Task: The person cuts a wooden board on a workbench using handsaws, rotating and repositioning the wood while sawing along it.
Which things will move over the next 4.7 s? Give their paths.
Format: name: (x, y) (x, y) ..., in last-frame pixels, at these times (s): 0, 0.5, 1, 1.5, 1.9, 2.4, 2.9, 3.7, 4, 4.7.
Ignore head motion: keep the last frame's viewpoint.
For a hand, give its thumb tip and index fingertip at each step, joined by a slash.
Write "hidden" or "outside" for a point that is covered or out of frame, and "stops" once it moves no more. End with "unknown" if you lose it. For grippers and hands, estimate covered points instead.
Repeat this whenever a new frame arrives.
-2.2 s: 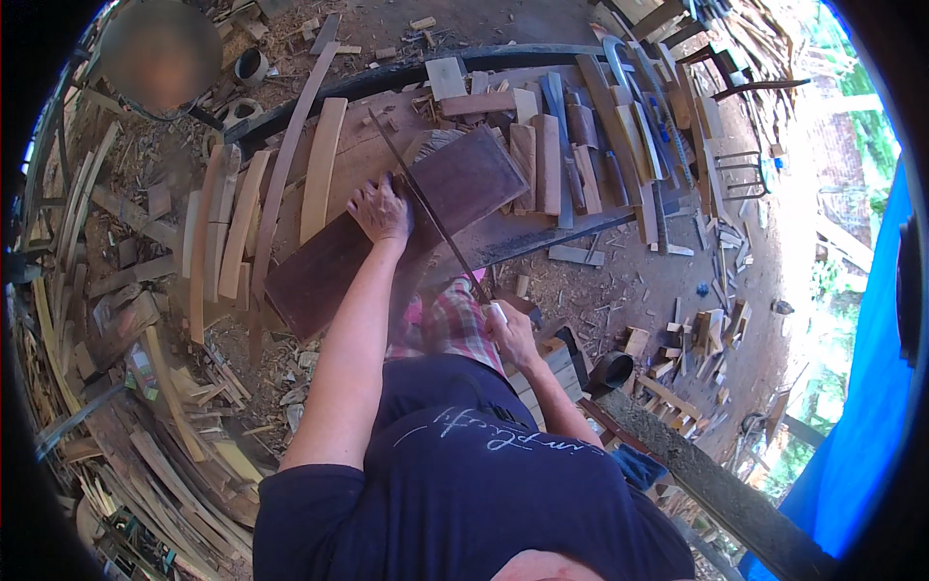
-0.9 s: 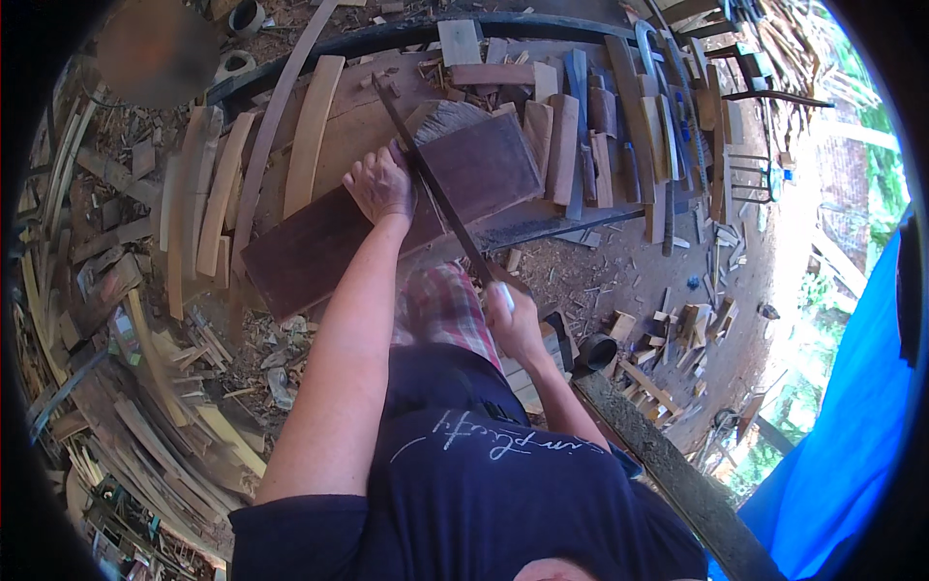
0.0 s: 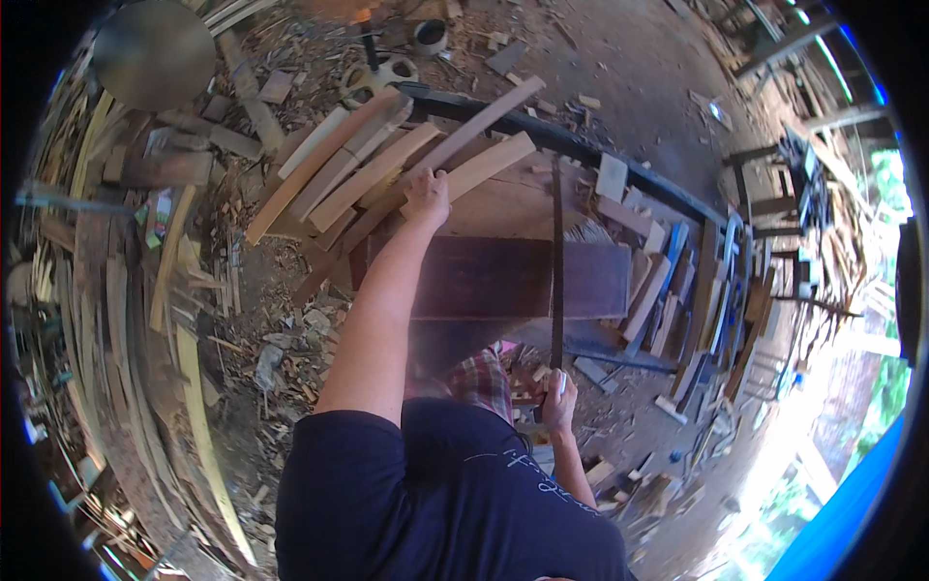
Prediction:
handsaw with white and black handle: (557, 283) (565, 282) (569, 279) (567, 281) (554, 281) (538, 276) (537, 257) (539, 272) (546, 295) (547, 282)
wide pale curved wooden slat: (470, 171) (430, 166) stops
long thin curved wooden strip: (417, 174) (410, 170) (458, 149) stops
left hand: (444, 200)/(437, 177) (394, 200)/(386, 182) (389, 277)/(373, 251) (375, 285)/(369, 259) (426, 253)/(420, 243) (515, 234)/(511, 225) (518, 235)/(507, 233) (517, 233)/(510, 231) (514, 239)/(512, 234) (515, 225)/(503, 226)
right hand: (555, 370)/(544, 383) (564, 369)/(550, 382) (571, 364)/(555, 373) (571, 365)/(553, 375) (550, 366)/(540, 376) (539, 371)/(534, 374) (535, 346)/(533, 350) (540, 358)/(538, 364) (547, 379)/(541, 386) (559, 373)/(550, 381)

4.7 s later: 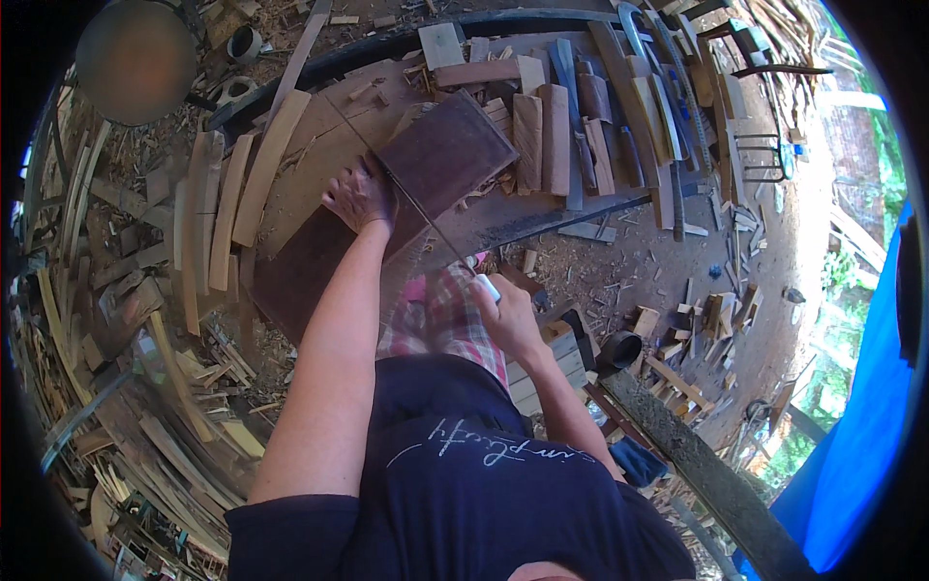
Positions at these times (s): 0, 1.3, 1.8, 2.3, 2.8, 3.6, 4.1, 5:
handsaw with white and black handle: (409, 199) (402, 186) (422, 209) (427, 215) (423, 216) (404, 182) (396, 167) (395, 169)
right hand: (475, 285)/(483, 293) (449, 263)/(456, 265) (480, 307)/(486, 320) (483, 294)/(486, 307) (482, 322)/(499, 306) (454, 267)/(462, 273) (445, 261)/(454, 265) (444, 266)/(459, 272)

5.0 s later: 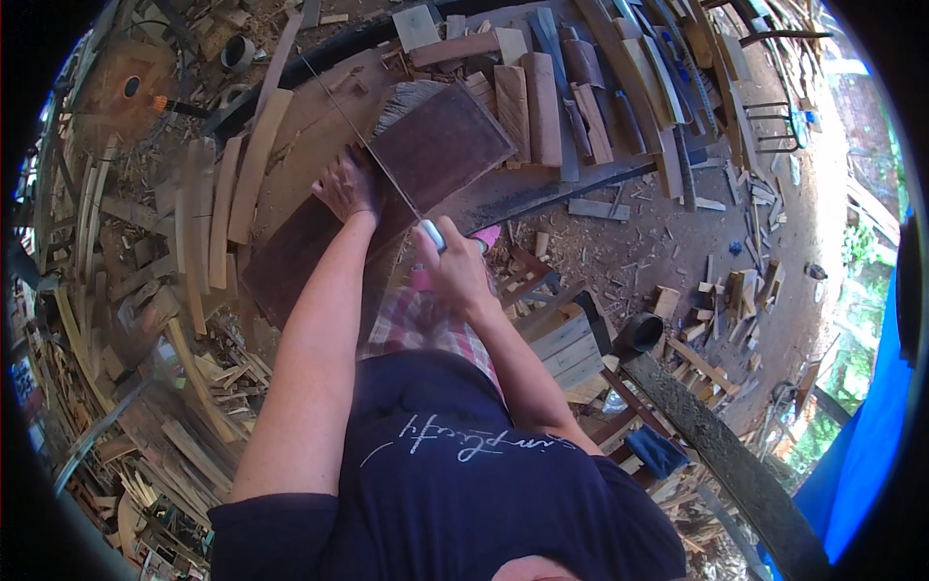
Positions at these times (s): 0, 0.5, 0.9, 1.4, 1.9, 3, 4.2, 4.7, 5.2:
handsaw with white and black handle: (370, 153) (371, 153) (366, 148) (372, 154) (383, 167) (390, 185) (379, 168) (425, 220) (409, 200)
right hand: (428, 248)/(447, 253) (430, 257)/(443, 258) (430, 258)/(446, 260) (429, 255)/(445, 260) (433, 261)/(448, 264) (461, 273)/(481, 265) (448, 268)/(463, 257) (484, 314)/(501, 311) (463, 285)/(477, 277)

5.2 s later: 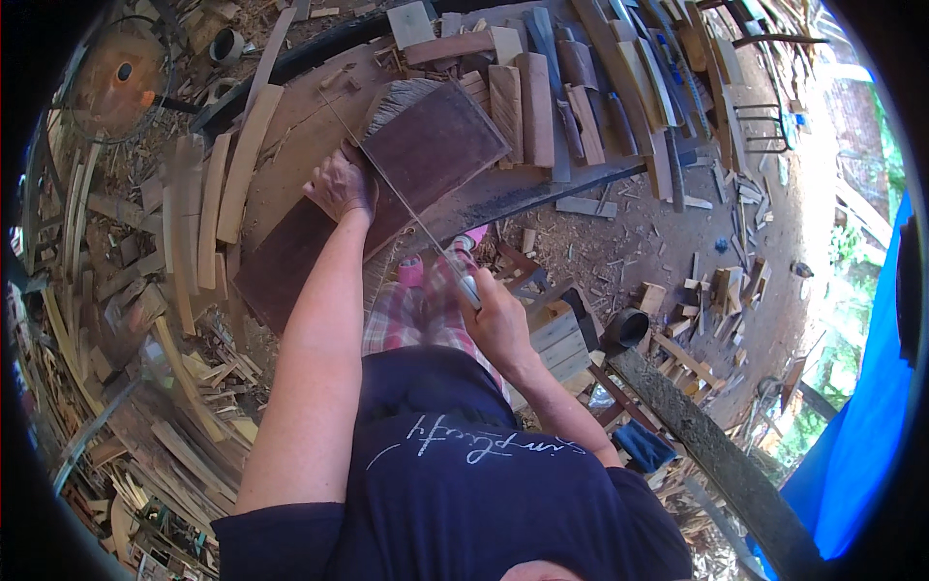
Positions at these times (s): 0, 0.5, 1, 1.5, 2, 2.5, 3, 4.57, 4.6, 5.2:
dark reddish-brown wooden board: (373, 202) (372, 204) (372, 201) (374, 201) (353, 185) (358, 188) (364, 196) stops
handsaw with white and black handle: (402, 200) (402, 204) (384, 178) (387, 184) (392, 195) (354, 165) (374, 177) (397, 195) (393, 192) (354, 159)
left hand: (344, 144)/(346, 161) (343, 145)/(341, 161) (343, 142)/(344, 161) (341, 143)/(343, 163) (315, 152)/(316, 165) (321, 139)/(333, 161) (328, 143)/(336, 166) (326, 143)/(330, 160) (329, 146)/(333, 164) (330, 154)/(332, 169)
right hand: (455, 286)/(470, 277) (452, 284)/(465, 277) (439, 270)/(453, 263) (446, 276)/(461, 270) (469, 288)/(484, 280) (427, 250)/(438, 235) (443, 264)/(453, 248) (470, 279)/(485, 271) (465, 273)/(480, 267) (433, 241)/(448, 236)

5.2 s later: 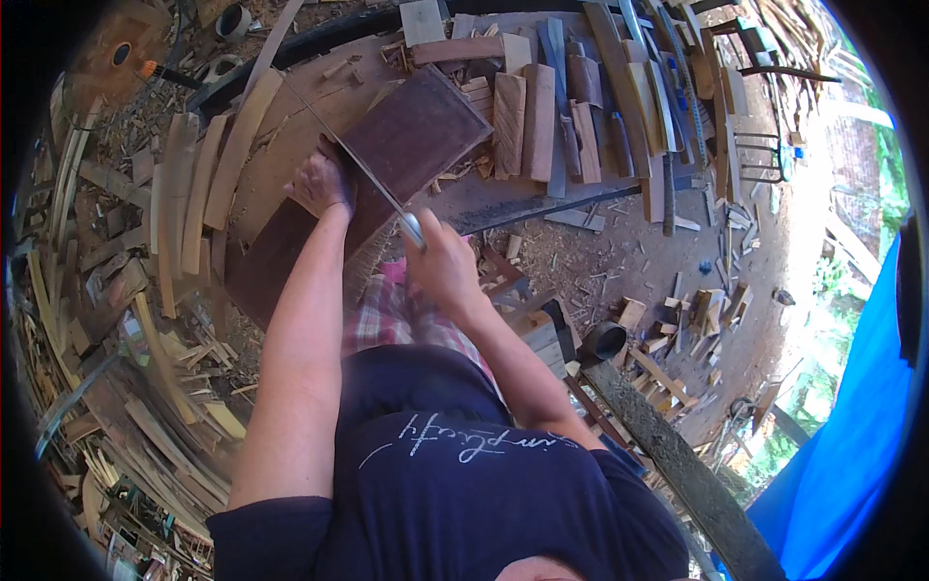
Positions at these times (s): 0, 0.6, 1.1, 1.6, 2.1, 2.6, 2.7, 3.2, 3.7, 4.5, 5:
dark reddish-brown wooden board: (359, 189) (363, 197) stops
handsaw with white and black handle: (350, 157) (358, 156) (361, 156) (371, 172) (399, 206) (375, 166) (385, 181) (410, 224) (407, 218) (372, 159) (357, 152)
left hand: (326, 146)/(325, 162) (328, 143)/(333, 165) (337, 146)/(333, 159) (336, 144)/(335, 161) (335, 143)/(335, 158) (343, 144)/(341, 158) (341, 144)/(342, 159) (334, 148)/(332, 158) (333, 148)/(334, 156) (346, 144)/(347, 163) (337, 143)/(340, 169)
right hand: (422, 248)/(438, 243) (411, 243)/(428, 238) (426, 272)/(440, 265) (435, 278)/(448, 271) (441, 285)/(454, 279) (423, 263)/(440, 261) (428, 268)/(446, 266) (464, 310)/(477, 298) (454, 291)/(470, 292) (418, 252)/(437, 255) (410, 246)/(425, 237)

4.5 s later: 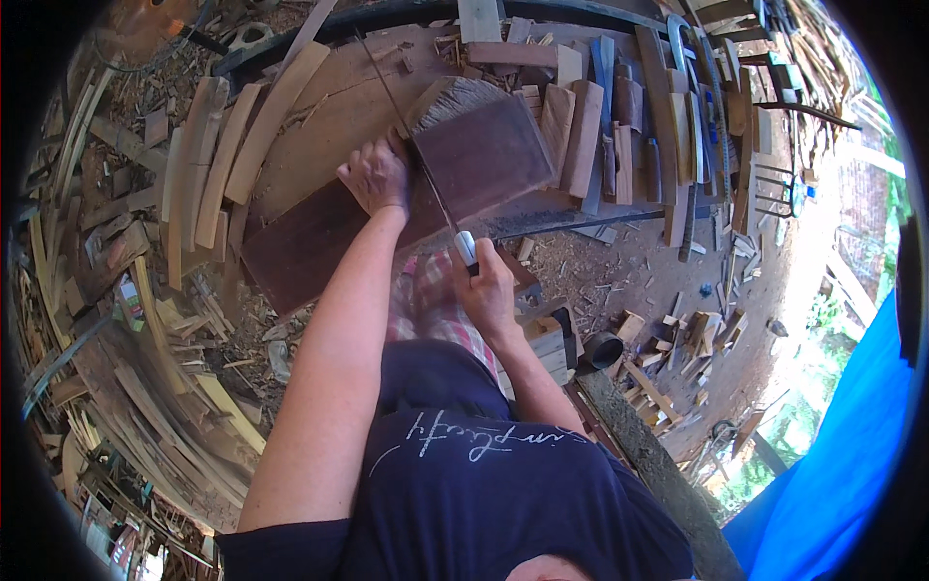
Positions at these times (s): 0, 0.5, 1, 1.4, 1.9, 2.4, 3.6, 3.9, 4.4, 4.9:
dark reddish-brown wooden board: (396, 200) (398, 194) (400, 193) (401, 192) (397, 183) (391, 176) (389, 170) (391, 177) (393, 185) (403, 171)
handsaw with white and black handle: (418, 153) (404, 144) (434, 191) (447, 215) (446, 223) (430, 193) (592, 231) (559, 230) (573, 222) (587, 208)
left hand: (390, 132)/(386, 151) (379, 129)/(377, 157) (380, 132)/(378, 151) (381, 130)/(378, 150) (372, 132)/(368, 151) (357, 137)/(349, 145) (395, 166)/(374, 150) (398, 165)/(382, 152) (371, 162)/(361, 160) (365, 141)/(363, 142)
right hand: (455, 253)/(473, 258) (447, 246)/(463, 239) (470, 279)/(485, 278) (481, 305)/(494, 300) (485, 321)/(497, 314) (469, 292)/(483, 277) (538, 354)/(542, 355) (519, 355)/(525, 353) (531, 350)/(536, 354) (537, 340)/(540, 339)

